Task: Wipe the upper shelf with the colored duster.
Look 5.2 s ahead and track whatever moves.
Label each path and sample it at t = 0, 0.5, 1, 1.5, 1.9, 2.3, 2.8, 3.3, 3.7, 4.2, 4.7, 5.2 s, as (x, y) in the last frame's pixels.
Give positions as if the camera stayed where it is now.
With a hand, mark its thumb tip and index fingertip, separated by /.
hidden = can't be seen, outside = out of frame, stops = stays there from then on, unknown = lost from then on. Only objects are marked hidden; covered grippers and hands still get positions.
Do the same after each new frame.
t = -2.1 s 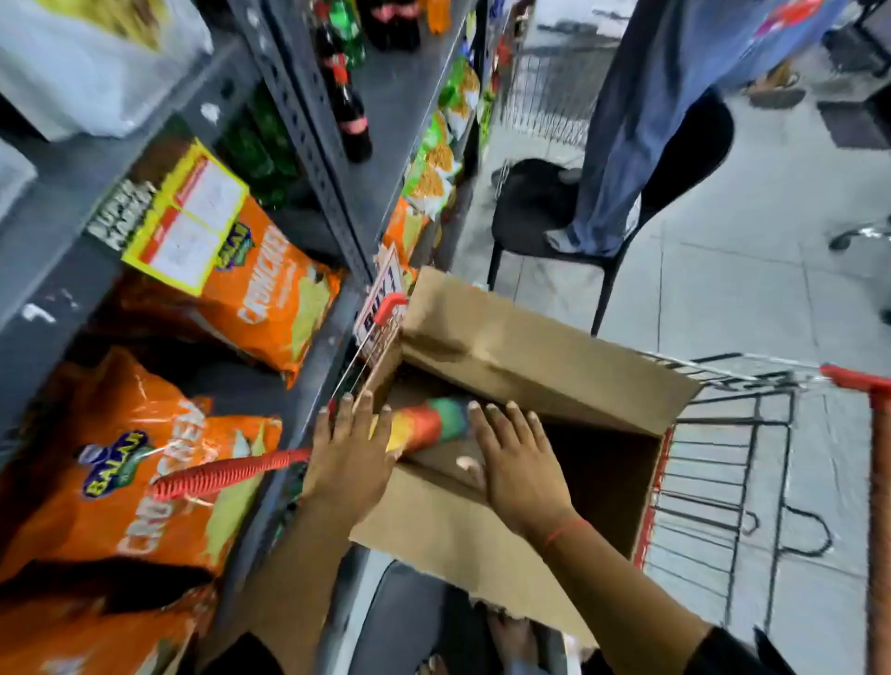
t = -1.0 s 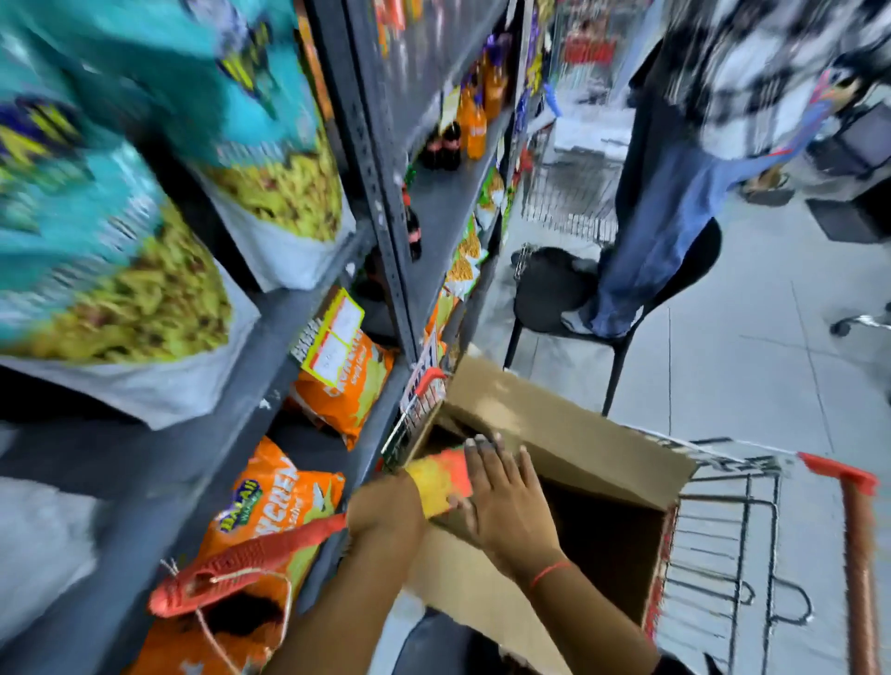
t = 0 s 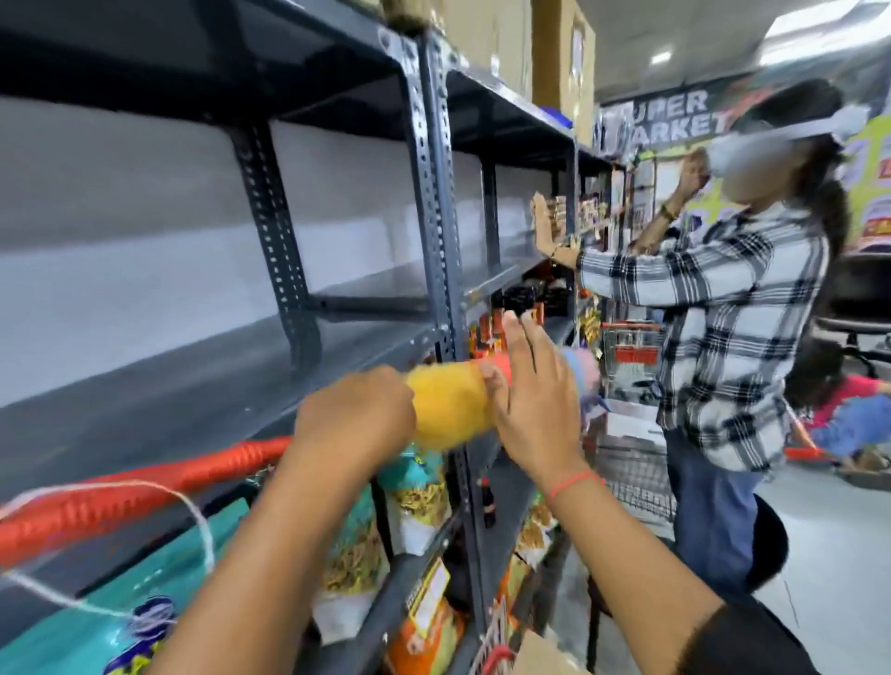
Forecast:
rainbow duster with red handle: (425, 408) (101, 402) (24, 482) (12, 461) (53, 438) (40, 433) (59, 387) (185, 370) (137, 393) outside outside outside
left hand: (398, 389)/(391, 402) (68, 364)/(46, 449) (10, 506)/(9, 524) (4, 481)/outside (35, 455)/(45, 444) (10, 448)/(13, 455) (30, 402)/(28, 397) (145, 377)/(144, 378) (117, 398)/(81, 409) outside outside outside
right hand: (486, 349)/(506, 315) (288, 371)/(325, 315) (218, 400)/(234, 366) (221, 402)/(239, 367) (224, 401)/(247, 353) (224, 400)/(252, 355) (222, 397)/(250, 363) (225, 400)/(247, 362) (222, 398)/(248, 365) (213, 404)/(258, 357) outside outside

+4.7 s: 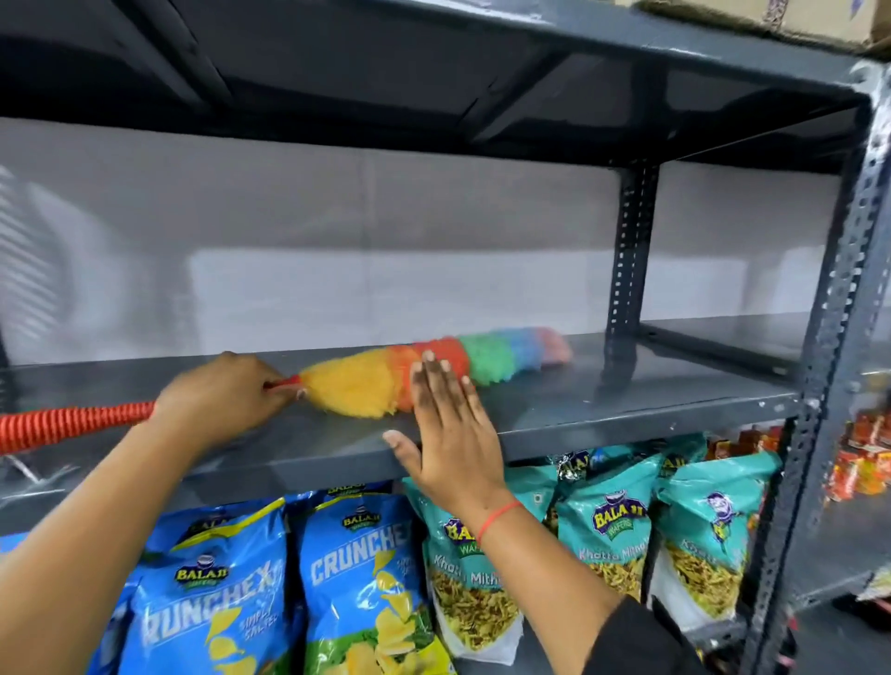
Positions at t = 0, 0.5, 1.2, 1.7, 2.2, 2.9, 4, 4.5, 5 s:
rainbow duster with red handle: (320, 384) (276, 372) (151, 412) (57, 454) outside outside outside outside (3, 435)
left hand: (306, 379)/(292, 394) (261, 365)/(240, 380) (125, 420)/(110, 429) (15, 461)/(23, 498) outside outside outside outside outside
right hand: (389, 416)/(419, 357) (391, 416)/(411, 355) (386, 419)/(410, 355) (274, 456)/(291, 377) outside/(37, 415) outside/(26, 415) outside outside (91, 452)/(109, 369)

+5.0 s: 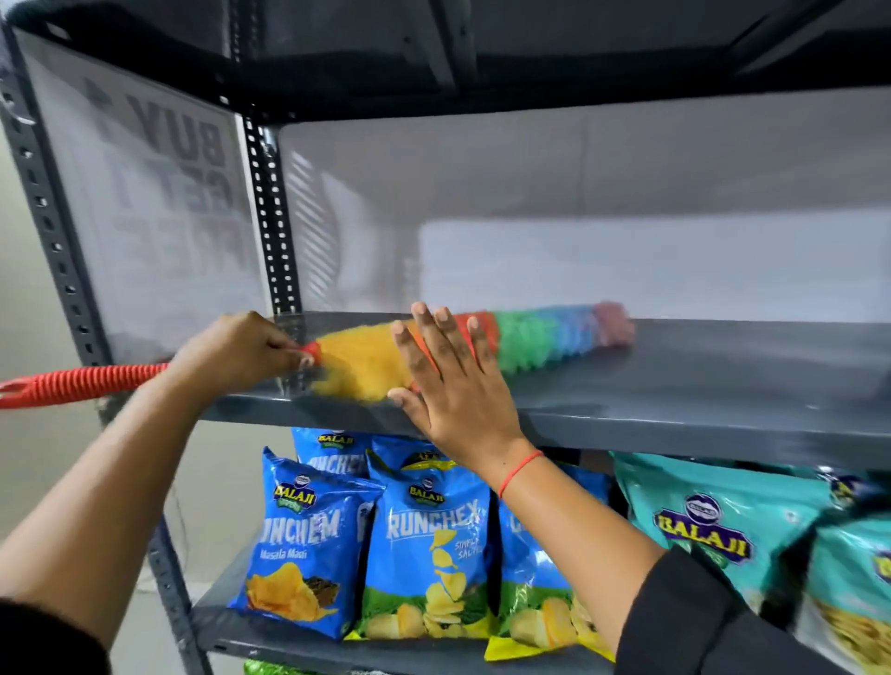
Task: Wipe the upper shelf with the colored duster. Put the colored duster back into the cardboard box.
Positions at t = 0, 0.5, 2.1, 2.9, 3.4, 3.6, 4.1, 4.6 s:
rainbow duster with red handle: (331, 358) (430, 342) (647, 350) (801, 341) outside outside outside outside
left hand: (314, 356)/(303, 366) (409, 341)/(391, 366) (620, 345)/(600, 362) (788, 347)/(765, 367) outside/(838, 674) outside outside outside
right hand: (391, 378)/(405, 315) (490, 370)/(514, 315) (755, 388)/(796, 325) outside outside outside outside outside

